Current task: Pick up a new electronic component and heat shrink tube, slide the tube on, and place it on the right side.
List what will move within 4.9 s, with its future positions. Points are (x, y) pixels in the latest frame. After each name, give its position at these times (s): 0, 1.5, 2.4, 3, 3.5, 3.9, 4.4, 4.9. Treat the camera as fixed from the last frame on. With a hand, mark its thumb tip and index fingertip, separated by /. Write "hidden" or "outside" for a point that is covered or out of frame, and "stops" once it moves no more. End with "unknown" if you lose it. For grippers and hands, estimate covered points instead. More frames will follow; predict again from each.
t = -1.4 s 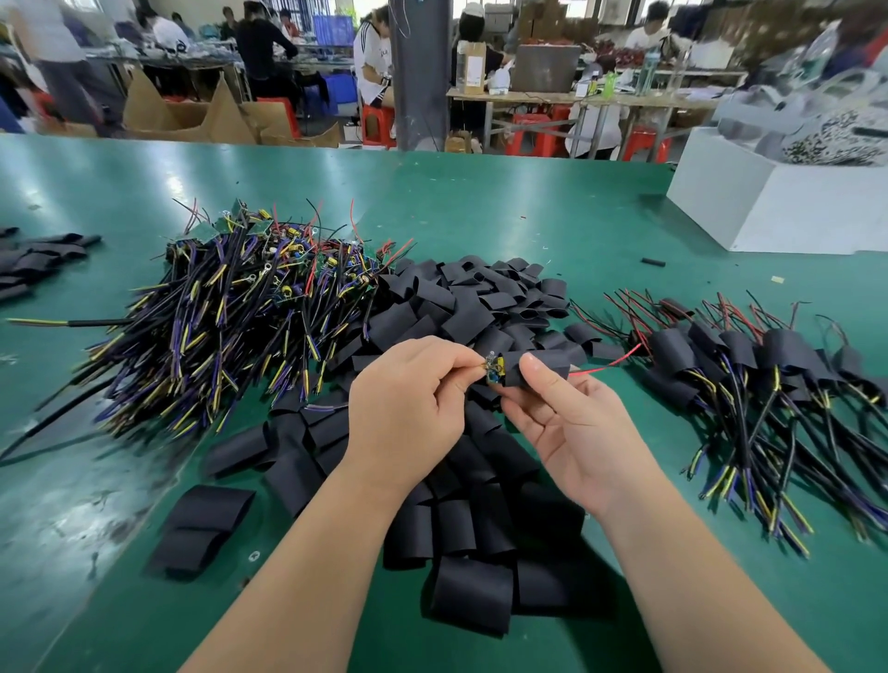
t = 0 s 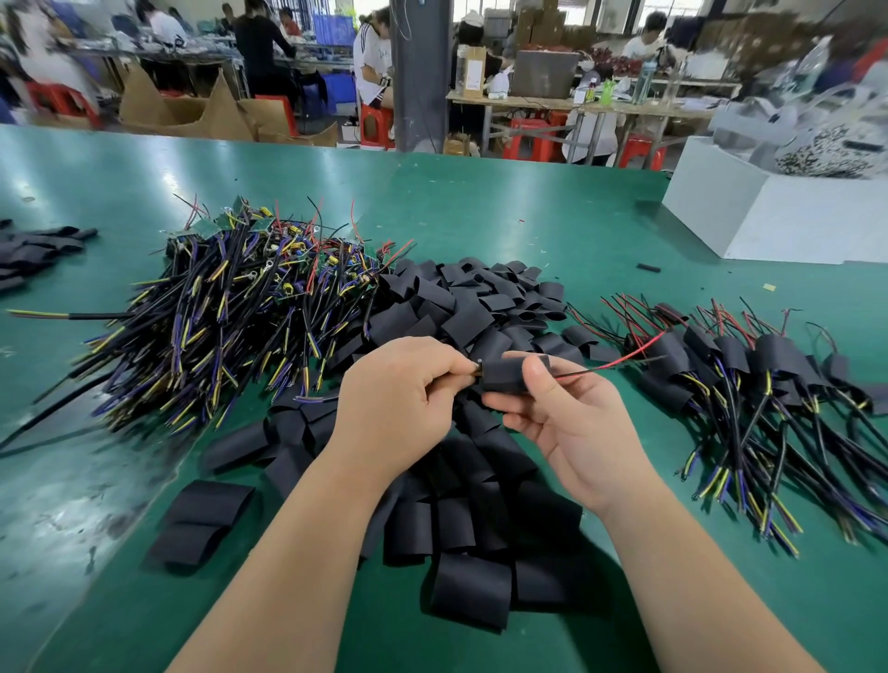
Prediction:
small circuit board with wires: (499, 375) hidden hidden (638, 380) stops
black heat shrink tube: (513, 373) hidden hidden (634, 372) stops
small circuit board with wires: hidden hidden hidden (474, 273) (569, 353) (574, 344) (581, 330) (594, 333)
small circuit board with wires: hidden hidden hidden (482, 267) (555, 349) (523, 343) (520, 349) (283, 280)
left hand: (462, 371)/(471, 367) (293, 338)/(298, 328) (299, 333)/(311, 352) (436, 351)/(437, 373) (450, 450)/(445, 463) (485, 346)/(481, 316) (468, 340)/(468, 326) (257, 290)/(248, 281)
right hand: (527, 366)/(501, 358) (599, 392)/(603, 371) (592, 376)/(583, 364) (527, 380)/(506, 350) (603, 320)/(550, 350) (539, 375)/(533, 346) (582, 335)/(545, 319) (581, 345)/(561, 328)

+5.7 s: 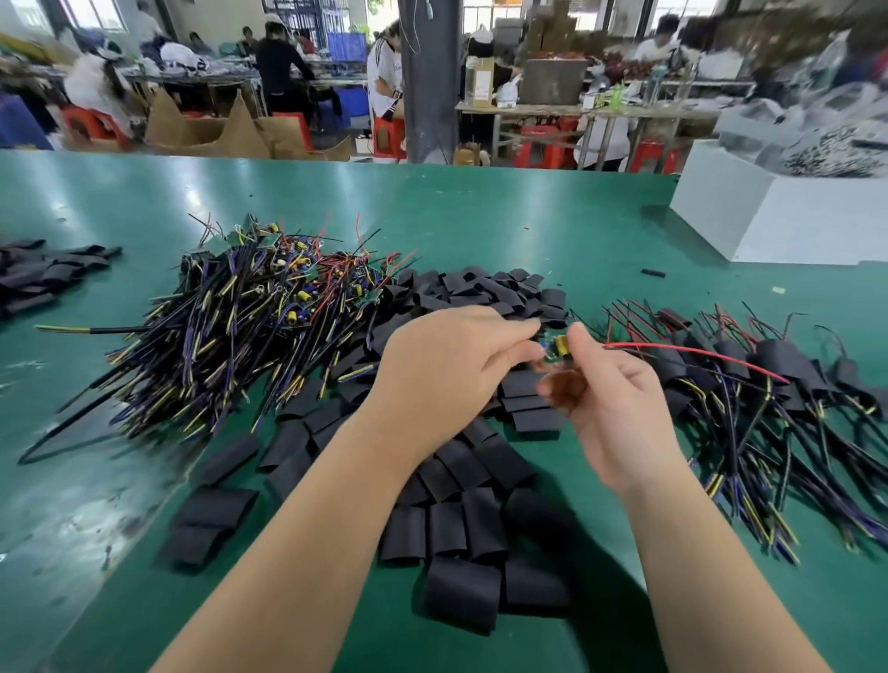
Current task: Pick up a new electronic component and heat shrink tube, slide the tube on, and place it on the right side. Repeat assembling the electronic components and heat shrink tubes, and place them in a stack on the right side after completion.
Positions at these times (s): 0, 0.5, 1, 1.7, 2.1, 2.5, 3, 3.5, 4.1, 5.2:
small circuit board with wires: (554, 346) (483, 368) (429, 347) (414, 337) (415, 330) (439, 344) (465, 353) (486, 364) (477, 356) (499, 379)
black heat shrink tube: (538, 422) (538, 421) (540, 421) (597, 348) (622, 334) (618, 326) (612, 331) (545, 354) (527, 364) (507, 378)
left hand: (536, 339)/(536, 322) (435, 367)/(455, 371) (380, 354)/(407, 351) (372, 340)/(394, 347) (375, 326)/(394, 343) (397, 342)/(417, 352) (424, 339)/(444, 350) (445, 346)/(469, 356) (441, 342)/(463, 350) (474, 382)/(474, 378)
right hand: (566, 326)/(544, 363) (525, 436)/(526, 404) (527, 432)/(532, 402) (578, 352)/(583, 340) (643, 336)/(625, 331) (637, 328)/(618, 325) (620, 336)/(612, 313) (553, 349)/(521, 335) (527, 390)/(522, 347) (491, 385)/(511, 331)

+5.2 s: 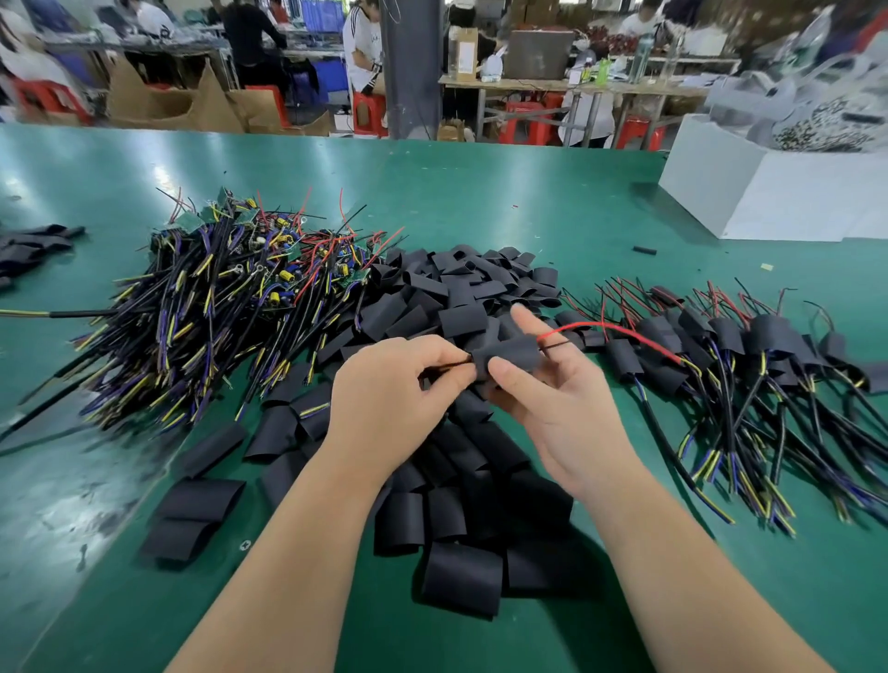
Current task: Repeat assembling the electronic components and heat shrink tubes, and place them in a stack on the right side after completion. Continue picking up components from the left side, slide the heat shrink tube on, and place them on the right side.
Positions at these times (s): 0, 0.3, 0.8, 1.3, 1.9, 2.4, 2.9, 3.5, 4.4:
small circuit board with wires: (497, 359) (674, 284) (627, 358) hidden hidden hidden hidden (651, 396) (651, 396)
black heat shrink tube: (506, 358) (677, 274) (624, 356) hidden hidden hidden hidden (647, 394) (647, 394)
small circuit board with wires: hidden hidden hidden (296, 290) (311, 273) (418, 269) (524, 353) (490, 376) (444, 340)
left hand: (471, 363)/(471, 359) (369, 302)/(378, 313) (302, 342)/(287, 325) (271, 328)/(290, 342) (321, 283)/(340, 290) (412, 347)/(452, 309) (458, 369)/(488, 383) (464, 371)/(476, 380) (410, 337)/(418, 328)
right hand: (489, 365)/(509, 309) (671, 291)/(677, 291) (618, 367)/(628, 339) (581, 365)/(576, 344) (576, 363)/(562, 346) (537, 372)/(526, 356) (538, 345)/(522, 323) (506, 381)/(504, 330) (494, 440)/(502, 392)

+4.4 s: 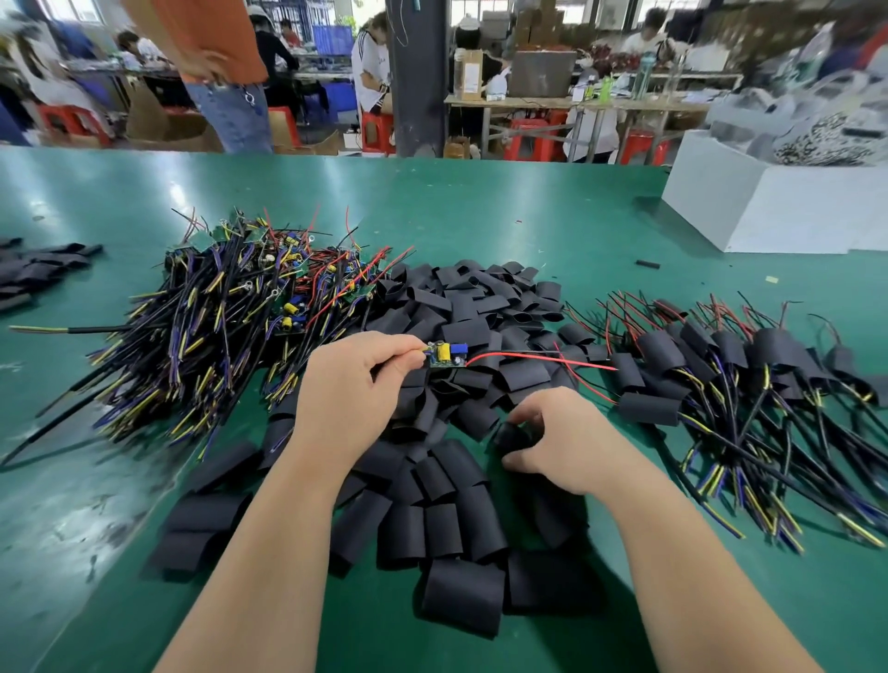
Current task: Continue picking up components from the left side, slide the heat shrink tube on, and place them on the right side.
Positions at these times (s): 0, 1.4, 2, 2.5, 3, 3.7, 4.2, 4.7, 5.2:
small circuit board with wires: (447, 354) (483, 349) (499, 360) (503, 364) (499, 365) (745, 285) (718, 315) (688, 349) (655, 386)
black heat shrink tube: (516, 438) (539, 341) (521, 357) (523, 360) (506, 362) (747, 274) (642, 373) (646, 378) (651, 384)
small circuit board with wires: hidden hidden hidden hidden hidden hidden (340, 306) (475, 258) (519, 351)
left hand: (413, 351)/(421, 342) (447, 354)/(454, 340) (465, 361)/(473, 350) (466, 366)/(479, 355) (466, 367)/(465, 359) (303, 365)/(278, 340) (304, 347)/(293, 357) (336, 309)/(352, 322) (397, 331)/(415, 347)
right hand: (497, 454)/(505, 406) (541, 350)/(542, 333) (516, 354)/(521, 356) (529, 344)/(506, 345) (492, 375)/(501, 326) (754, 285)/(752, 287) (630, 368)/(627, 349) (541, 383)/(532, 362) (531, 352)/(513, 335)

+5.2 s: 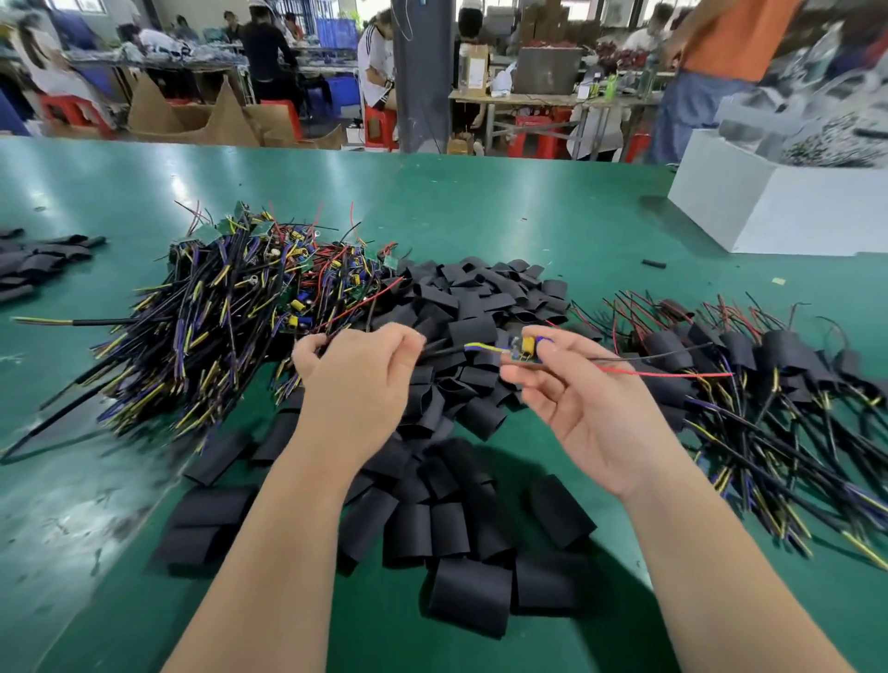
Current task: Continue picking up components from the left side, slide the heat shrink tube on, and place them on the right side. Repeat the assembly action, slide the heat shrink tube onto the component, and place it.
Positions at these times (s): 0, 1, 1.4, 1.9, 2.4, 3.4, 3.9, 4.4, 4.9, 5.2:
small circuit board with wires: (527, 350) (448, 337) (431, 336) (452, 356) (458, 366) (455, 364) (491, 356) (504, 374) (508, 376) (512, 372)
black heat shrink tube: (463, 462) (463, 462) (485, 463) (663, 333) (666, 323) (664, 323) (548, 353) (529, 371) (519, 374) (518, 371)
left hand: (404, 327)/(421, 344) (408, 341)/(426, 350) (394, 339)/(411, 346) (413, 351)/(430, 359) (416, 362)/(434, 379) (418, 360)/(434, 383) (459, 359)/(474, 377) (465, 368)/(480, 397) (474, 367)/(490, 400) (486, 376)/(486, 371)
right hand: (541, 351)/(522, 333) (528, 434)/(525, 404) (483, 486)/(447, 435) (690, 319)/(663, 322) (714, 310)/(645, 297) (702, 305)/(636, 290) (539, 367)/(542, 340) (524, 387)/(522, 355) (510, 394)/(511, 354) (503, 381)/(520, 325)

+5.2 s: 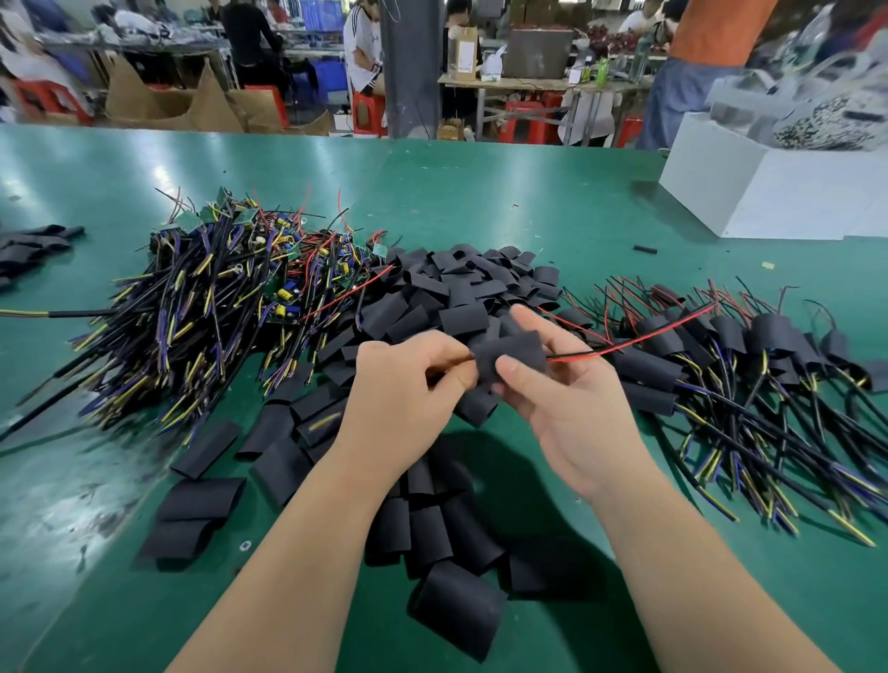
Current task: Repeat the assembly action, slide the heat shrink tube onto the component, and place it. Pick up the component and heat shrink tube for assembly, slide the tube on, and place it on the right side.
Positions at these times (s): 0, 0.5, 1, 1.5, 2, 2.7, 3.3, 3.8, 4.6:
small circuit board with wires: (502, 358) (702, 311) (677, 345) stops
black heat shrink tube: (509, 357) (701, 304) (673, 341) stops
small circuit board with wires: hidden hidden hidden hidden (376, 249) (448, 377) (438, 379) (487, 362) (579, 317)
tangled circuit boards with wires: hidden hidden hidden hidden hidden (404, 346) (412, 329) (339, 233) (299, 323)
left hand: (477, 362)/(477, 358) (323, 359)/(319, 334) (301, 342)/(300, 321) (310, 321)/(319, 305) (393, 237)/(406, 208) (404, 319)/(349, 366) (437, 337)/(408, 341) (343, 244)/(351, 247) (289, 526)/(221, 459)
right hand: (494, 367)/(511, 311) (698, 313)/(703, 291) (603, 382)/(595, 367) (593, 373)/(583, 358) (495, 386)/(480, 339) (457, 385)/(455, 363) (436, 408)/(431, 359) (494, 353)/(497, 347) (592, 313)/(583, 312)

